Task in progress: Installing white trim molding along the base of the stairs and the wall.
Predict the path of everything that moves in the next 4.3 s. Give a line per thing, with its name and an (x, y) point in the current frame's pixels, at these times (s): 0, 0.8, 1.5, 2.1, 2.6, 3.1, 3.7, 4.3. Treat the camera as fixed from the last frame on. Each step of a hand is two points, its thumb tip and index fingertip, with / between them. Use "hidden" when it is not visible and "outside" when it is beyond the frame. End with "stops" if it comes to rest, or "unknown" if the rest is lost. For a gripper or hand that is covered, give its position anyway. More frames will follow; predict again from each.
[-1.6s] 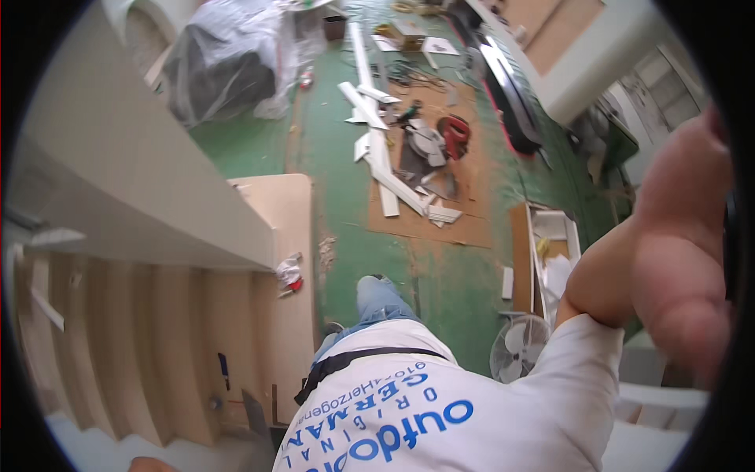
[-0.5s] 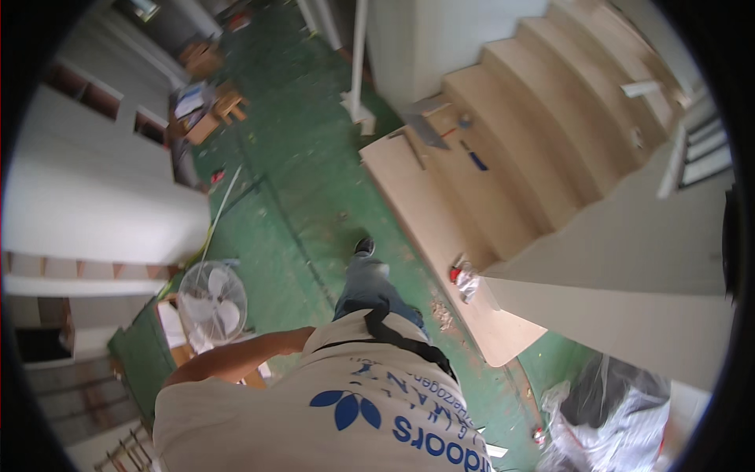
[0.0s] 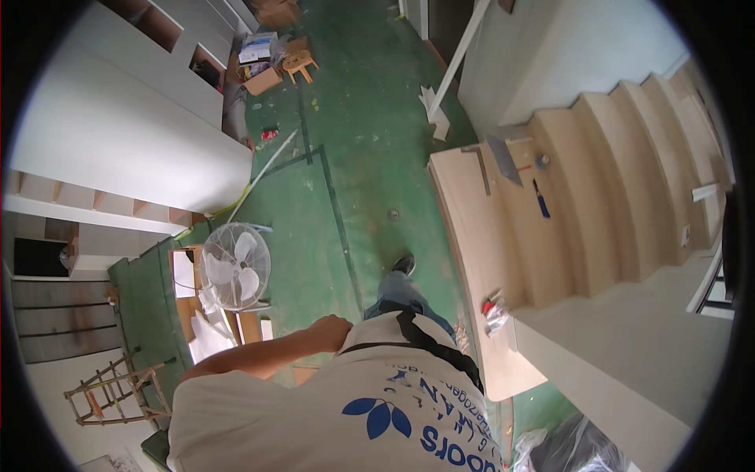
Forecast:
left hand: (347, 341)/(347, 335) (330, 280)/(327, 279) (365, 218)/(361, 214) (389, 270)/(385, 266) (404, 293)/(396, 285) (412, 288)/(405, 286) (451, 289)/(447, 287) (454, 262)/(450, 260)

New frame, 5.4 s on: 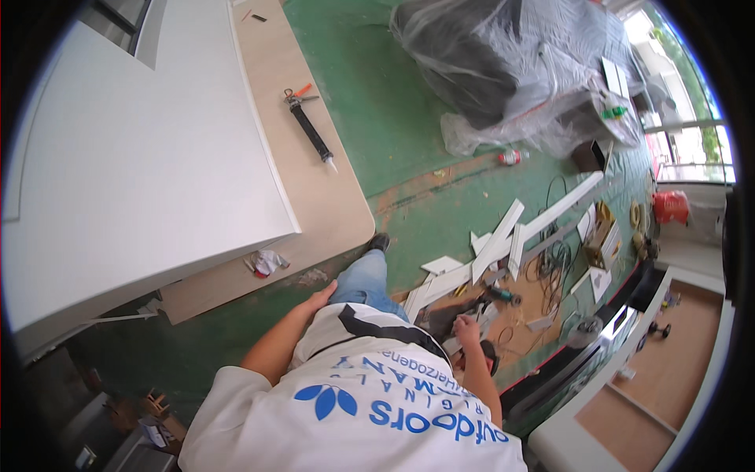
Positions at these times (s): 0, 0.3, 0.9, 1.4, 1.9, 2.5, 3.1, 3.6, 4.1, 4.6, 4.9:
black caulking gun with orange handle: (309, 130) (309, 130) (309, 130) (295, 120) (294, 116) (363, 105) (482, 186) (488, 329) (374, 431) (247, 465) (183, 447)
left hand: (338, 279)/(333, 289) (370, 241)/(369, 251) (357, 181)/(350, 184) (317, 145)/(310, 150) (312, 133)/(304, 139) (375, 125)/(356, 124) (478, 202)/(473, 206) (484, 313)/(470, 330) (396, 405)/(381, 418) (272, 457)/(257, 461) (197, 441)/(183, 439)
right hand: (457, 318)/(454, 315) (463, 278)/(462, 276) (519, 182)/(520, 186) (499, 153)/(501, 156) (451, 95)/(455, 99) (390, 27)/(386, 34) (415, 87)/(408, 101) (468, 284)/(458, 300) (352, 398)/(341, 399) (257, 434)/(258, 430) (213, 435)/(208, 430)

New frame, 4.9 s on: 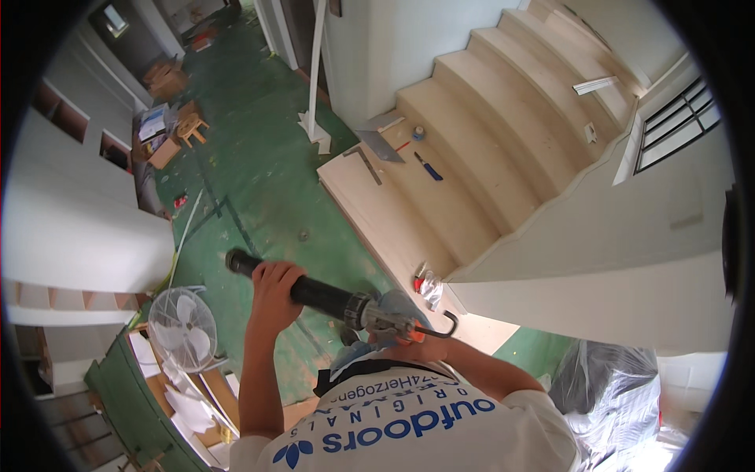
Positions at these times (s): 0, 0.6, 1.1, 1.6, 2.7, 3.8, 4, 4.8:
black caulking gun with orange handle: (321, 296) (395, 113) (425, 63) (433, 81) (451, 121) (479, 149) (486, 153) (500, 171)
left hand: (299, 294)/(304, 275) (358, 157)/(363, 137) (381, 229)/(368, 235) (394, 193)/(386, 200) (392, 114)/(391, 116) (371, 101)/(371, 101) (340, 119)/(339, 117) (355, 134)/(355, 137)
right hand: (383, 356)/(369, 337) (414, 215)/(412, 194) (443, 130)/(445, 124) (450, 145)/(448, 137) (463, 181)/(465, 170) (494, 195)/(492, 188) (499, 199)/(495, 198) (509, 214)/(506, 220)

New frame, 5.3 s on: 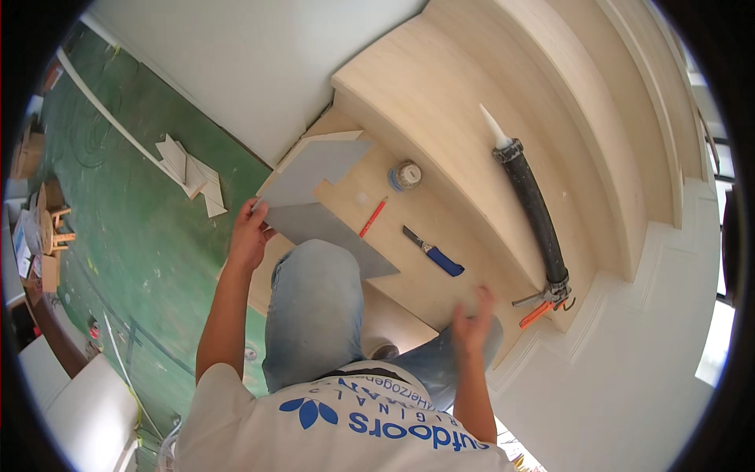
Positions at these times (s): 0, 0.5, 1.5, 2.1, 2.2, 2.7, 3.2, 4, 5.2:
L-shaped white trim piece with gray back: (298, 206) (292, 211) (354, 101) (345, 67) (345, 64) (341, 61) (337, 55) (332, 63) (334, 81)
left hand: (262, 203)/(265, 200) (250, 215)/(253, 212) (300, 139)/(295, 125) (298, 120)/(298, 109) (298, 118)/(298, 108) (301, 131)/(287, 109) (306, 133)/(282, 99) (283, 199)/(268, 169) (300, 232)/(299, 205)
right hand: (463, 305)/(479, 287) (379, 266)/(374, 236) (432, 81)/(440, 70) (396, 51)/(406, 29) (392, 49)/(402, 25) (374, 47)/(403, 27) (363, 56)/(377, 46) (358, 57)/(381, 40) (366, 67)/(362, 56)

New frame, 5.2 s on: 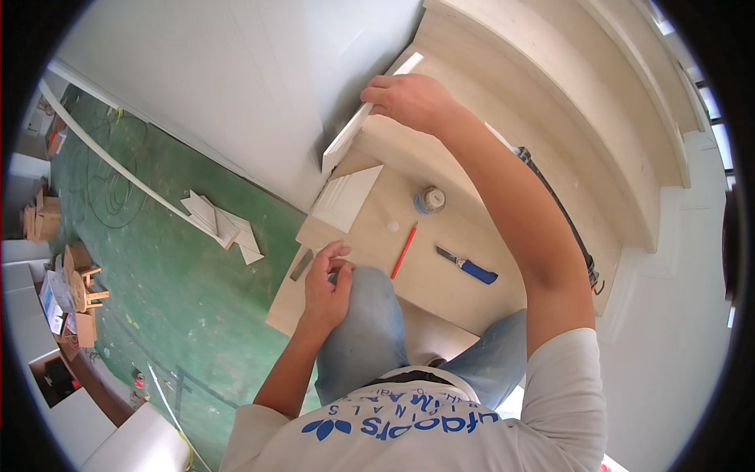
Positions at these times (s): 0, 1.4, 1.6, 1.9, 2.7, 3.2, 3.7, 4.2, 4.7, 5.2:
black caulking gun with orange handle: (558, 209) (546, 207) (578, 237) (589, 307) (545, 339) (547, 334) (549, 322) (537, 329) stops
L-shaped white trim piece with gray back: (354, 127) (437, 238) (450, 234) (489, 200) (484, 201) (494, 207) stops
left hand: (345, 267)/(340, 243) (357, 241)/(354, 219) (378, 229)/(371, 206) (436, 186)/(427, 172) (434, 194)/(433, 186) (517, 304)/(524, 290) (523, 254)/(525, 260) (510, 254)/(514, 270) (489, 247)/(499, 267) (482, 247)/(498, 270)
right hand: (378, 108)/(371, 98) (557, 244)/(571, 228) (580, 287)/(593, 274) (578, 356)/(595, 342) (549, 385)/(567, 370) (552, 388)/(572, 366) (574, 424)/(573, 414) (554, 420)/(551, 397) (567, 441)/(557, 412) (571, 437)/(555, 418)

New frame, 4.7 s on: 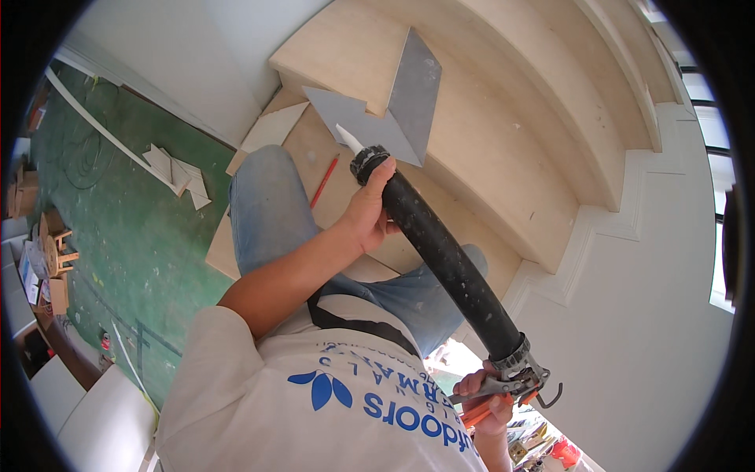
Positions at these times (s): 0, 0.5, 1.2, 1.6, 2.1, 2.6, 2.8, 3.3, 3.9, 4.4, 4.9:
black caulking gun with orange handle: (446, 257) (444, 256) (444, 255) (443, 254) (444, 256) (444, 257) (444, 259) (455, 260) (472, 270) (485, 277) (494, 280)
left hand: (386, 158)/(406, 186) (381, 160)/(407, 190) (379, 159)/(404, 185) (379, 159)/(405, 183) (380, 159)/(407, 183) (378, 160)/(404, 180) (378, 161)/(403, 179) (386, 160)/(416, 185) (414, 170)/(439, 195) (438, 177)/(456, 204) (449, 181)/(465, 207)
right hand: (498, 402)/(486, 364) (502, 398)/(483, 370) (500, 398)/(484, 373) (496, 402)/(484, 375) (497, 401)/(481, 373) (494, 405)/(481, 379) (496, 406)/(483, 380) (499, 406)/(490, 380) (504, 410)/(493, 388) (509, 413)/(501, 391) (516, 414)/(506, 394)

